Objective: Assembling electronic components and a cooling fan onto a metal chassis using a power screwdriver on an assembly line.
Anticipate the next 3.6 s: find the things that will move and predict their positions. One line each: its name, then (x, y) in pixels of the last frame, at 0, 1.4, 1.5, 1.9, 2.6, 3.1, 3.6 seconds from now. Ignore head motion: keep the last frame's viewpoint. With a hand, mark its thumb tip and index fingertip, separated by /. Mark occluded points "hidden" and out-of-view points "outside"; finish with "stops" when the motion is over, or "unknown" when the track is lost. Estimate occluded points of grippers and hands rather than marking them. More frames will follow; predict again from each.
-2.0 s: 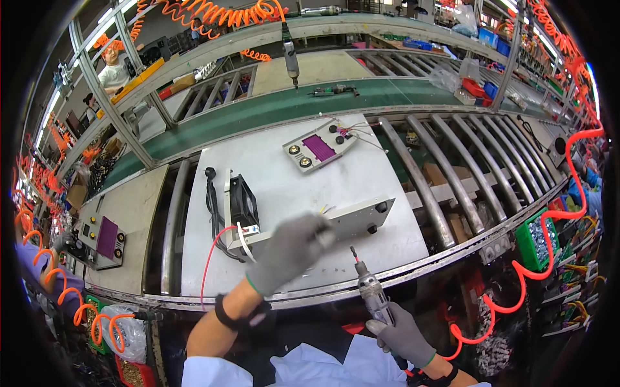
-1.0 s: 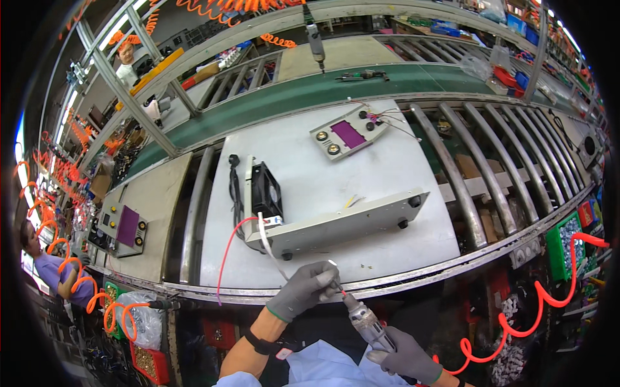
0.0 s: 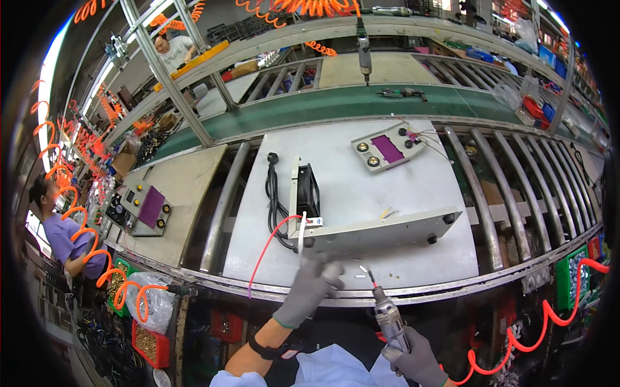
silver pneumatic screwdriver: (391, 325) (413, 305) (413, 303) (413, 298) (409, 305) (403, 311) (400, 311)
gray metal chassis with cooling fan: (376, 233) (376, 233) (376, 233) (376, 233) (377, 241) (378, 245) (367, 251)
left hand: (343, 268)/(344, 267) (351, 281)/(346, 274) (358, 281)/(356, 274) (358, 266)/(360, 261) (367, 213)/(360, 213) (407, 208)/(399, 213) (391, 234)/(387, 237)
right hand: (384, 351)/(388, 336) (405, 326)/(409, 323) (405, 324)/(408, 321) (406, 315)/(409, 315) (401, 325)/(405, 326) (396, 327)/(399, 326) (393, 330)/(396, 328)

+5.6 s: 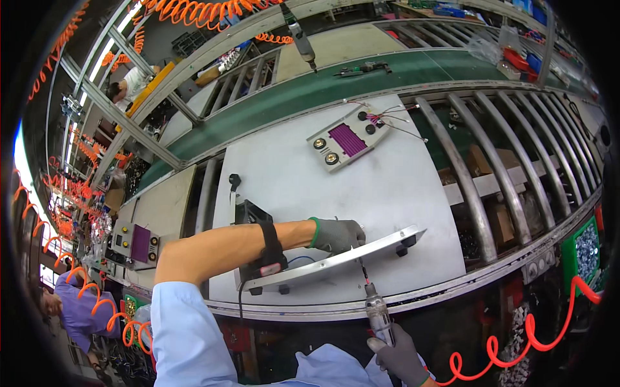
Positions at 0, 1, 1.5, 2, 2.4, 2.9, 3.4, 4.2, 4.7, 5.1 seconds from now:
silver pneumatic screwdriver: (379, 318) (378, 321) (396, 329) (388, 338) (363, 351) (369, 344) (343, 335) (325, 333) (319, 332) (315, 333)
left hand: (352, 251)/(353, 254) (353, 241)/(350, 238) (360, 298)/(362, 288) (357, 294)/(359, 287) (327, 302)/(333, 304) (339, 299)/(344, 298) (322, 303)/(324, 297) (290, 257)/(291, 258) (293, 264)/(294, 263) (294, 263)/(292, 266)
right hand: (370, 343)/(377, 336) (366, 342)/(377, 335) (386, 352)/(395, 344) (377, 363)/(388, 352) (357, 377)/(369, 360) (361, 374)/(371, 360) (337, 366)/(350, 353) (316, 361)/(328, 352) (311, 362)/(321, 355) (309, 362)/(317, 357)

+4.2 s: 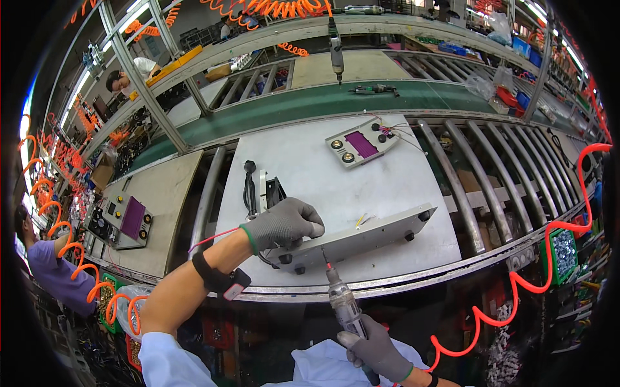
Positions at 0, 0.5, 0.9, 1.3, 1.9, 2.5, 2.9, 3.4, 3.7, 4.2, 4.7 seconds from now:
silver pneumatic screwdriver: (346, 308) (339, 307) (336, 308) (336, 308) (403, 319) (377, 324) (371, 331) (383, 313) (368, 314) (352, 310) (350, 309)
left hand: (320, 230)/(318, 232) (318, 239)/(317, 240) (319, 239)/(314, 242) (317, 237)/(313, 242) (371, 266)/(369, 264) (353, 274)/(351, 275) (344, 286)/(345, 289) (336, 277)/(338, 267) (331, 285)/(333, 272) (330, 208)/(326, 211) (327, 227)/(322, 231)
right hand: (339, 336)/(346, 330) (333, 338)/(338, 334) (332, 338)/(335, 335) (329, 335)/(332, 332) (394, 343)/(399, 336) (375, 345)/(382, 332) (377, 356)/(376, 343) (379, 336)/(383, 333) (363, 335)/(369, 331) (347, 330)/(352, 327) (344, 330)/(350, 329)

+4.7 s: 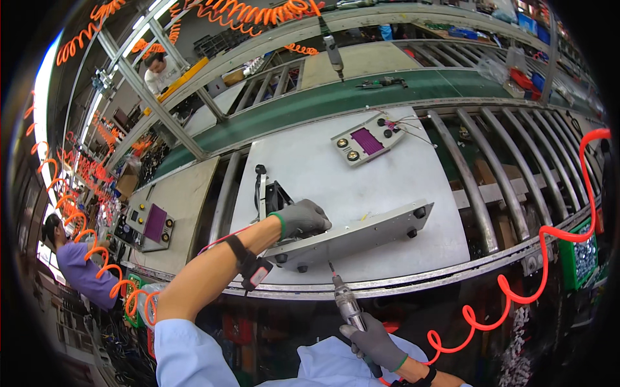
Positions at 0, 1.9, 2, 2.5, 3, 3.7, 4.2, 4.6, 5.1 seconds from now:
silver pneumatic screwdriver: (350, 309) (347, 309) (364, 320) (428, 305) (422, 321) (433, 311) (425, 295) (418, 287) (405, 288)
gray metal chassis with cooling fan: (350, 238) (349, 238) (351, 239) (323, 241) stops
control panel with purple grille and wires: (366, 140) (366, 140) (366, 140) (366, 140) (368, 139) (415, 176) (387, 184) (393, 186) (381, 182)
left hand: (329, 227)/(325, 230) (336, 233)/(323, 233) (342, 200)/(333, 211) (301, 243)/(294, 223) (367, 156)/(359, 151) (417, 157)/(409, 168) (397, 175)/(389, 187) (404, 184)/(398, 196) (385, 191)/(378, 195)
right hand: (341, 329)/(350, 328) (339, 333)/(348, 329) (357, 342)/(365, 334) (418, 328)/(423, 321) (413, 348)/(422, 336) (421, 335)/(430, 324) (413, 320)/(420, 312) (406, 311)/(414, 306) (395, 312)/(403, 306)

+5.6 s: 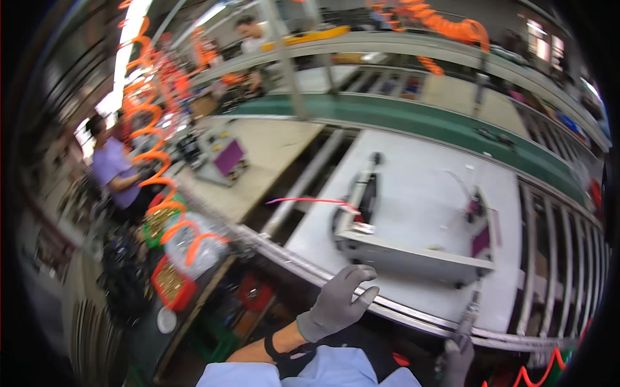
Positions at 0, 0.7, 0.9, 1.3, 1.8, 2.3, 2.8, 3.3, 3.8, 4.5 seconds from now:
silver pneumatic screwdriver: (467, 324) (467, 326) (470, 337) (469, 362) (477, 349) (475, 352) (472, 348) (472, 348) (476, 349) (454, 358)
left hand: (373, 289)/(373, 274) (250, 312)/(250, 311) (340, 326)/(339, 323) (415, 337)/(416, 332) (434, 332)/(440, 322) (431, 314)/(434, 311) (433, 329)/(441, 321) (425, 316)/(429, 311) (435, 313)/(439, 319) (458, 305)/(453, 312)
right hand: (449, 342)/(452, 340) (456, 340)/(458, 340) (454, 357)/(461, 353) (469, 386)/(486, 359) (486, 374)/(495, 348) (483, 377)/(494, 351) (483, 376)/(494, 349) (480, 373)/(492, 349) (478, 376)/(493, 350) (438, 384)/(453, 369)

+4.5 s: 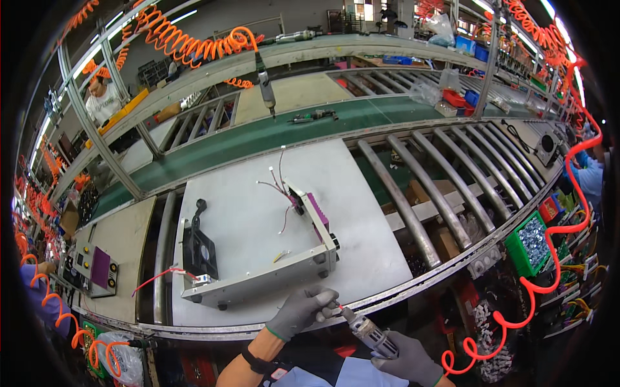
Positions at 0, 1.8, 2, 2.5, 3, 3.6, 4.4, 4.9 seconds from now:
silver pneumatic screwdriver: (369, 334) (353, 315) (353, 316) (361, 333) (357, 336) (354, 338) (350, 336) (361, 317)
left hand: (331, 292)/(336, 298) (310, 273)/(311, 271) (314, 275)/(310, 270) (269, 263)/(281, 245) (316, 286)/(323, 297) (324, 284)/(334, 295) (323, 290)/(332, 300) (325, 267)/(306, 250)
right hand: (372, 362)/(378, 341) (350, 338)/(355, 326) (346, 341)/(356, 331) (355, 359)/(363, 347) (357, 363)/(363, 348) (355, 363)/(361, 349) (352, 365)/(354, 357) (359, 340)/(367, 336)

